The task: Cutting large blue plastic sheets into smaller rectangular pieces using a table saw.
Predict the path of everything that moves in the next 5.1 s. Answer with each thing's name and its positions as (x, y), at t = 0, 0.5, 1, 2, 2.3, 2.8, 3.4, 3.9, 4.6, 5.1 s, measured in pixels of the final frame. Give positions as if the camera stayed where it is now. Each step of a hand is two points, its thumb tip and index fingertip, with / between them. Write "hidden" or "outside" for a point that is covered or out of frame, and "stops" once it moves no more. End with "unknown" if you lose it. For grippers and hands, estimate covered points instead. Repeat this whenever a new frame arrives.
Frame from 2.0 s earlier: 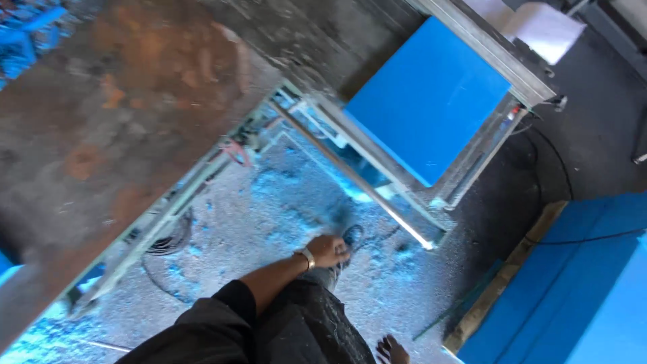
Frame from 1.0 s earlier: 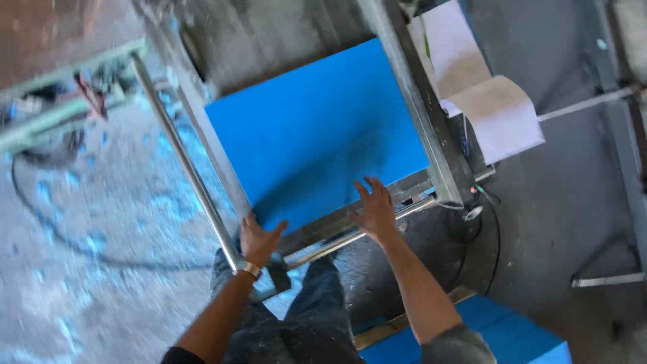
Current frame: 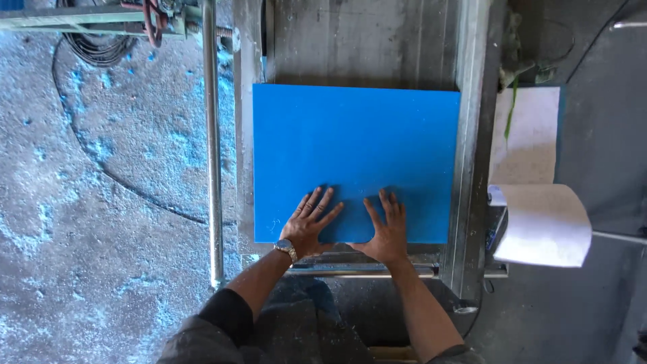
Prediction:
blue rectangular plastic sheet: (354, 165) (357, 160) (355, 158) (359, 153) (360, 149) (359, 137) (358, 130) (358, 123) (356, 106) (354, 94)
left hand: (334, 251)/(342, 205) (337, 245)/(343, 200) (345, 243)/(347, 193) (345, 240)/(348, 188) (345, 237)/(348, 184) (346, 228)/(347, 172) (349, 223)/(350, 156) (343, 202)/(357, 147) (340, 192)/(357, 131) (342, 180)/(358, 117)
right hand: (348, 244)/(365, 202) (349, 238)/(366, 196) (349, 236)/(362, 193) (349, 232)/(362, 189) (350, 228)/(362, 185) (349, 217)/(361, 174) (350, 214)/(362, 166) (350, 205)/(361, 156) (348, 188)/(363, 138) (347, 177)/(363, 126)

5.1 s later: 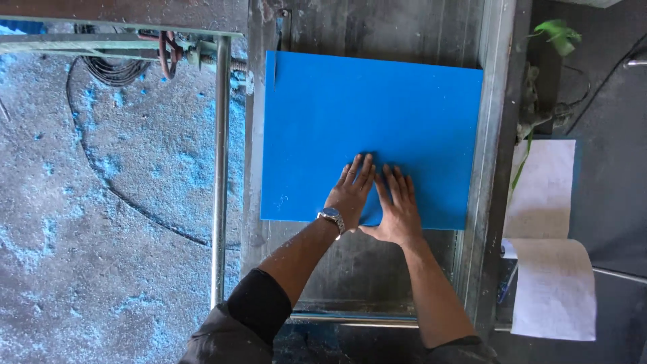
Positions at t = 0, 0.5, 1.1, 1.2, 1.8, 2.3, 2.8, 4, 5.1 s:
blue rectangular plastic sheet: (370, 142) (369, 124) (373, 110) (374, 107) (377, 88) (387, 72) (386, 52) (391, 4) outside
left hand: (353, 229)/(373, 166) (357, 209)/(374, 155) (361, 197)/(377, 141) (360, 195)/(377, 138) (356, 185)/(378, 122) (356, 172)/(380, 108) (359, 156)/(383, 93) (361, 121)/(386, 50) (388, 194)/(384, 169)
right hand: (359, 225)/(377, 177) (361, 214)/(378, 163) (363, 201)/(382, 150) (363, 199)/(382, 147) (365, 185)/(384, 131) (366, 173)/(386, 116) (366, 157)/(387, 100) (370, 123)/(392, 60) outside

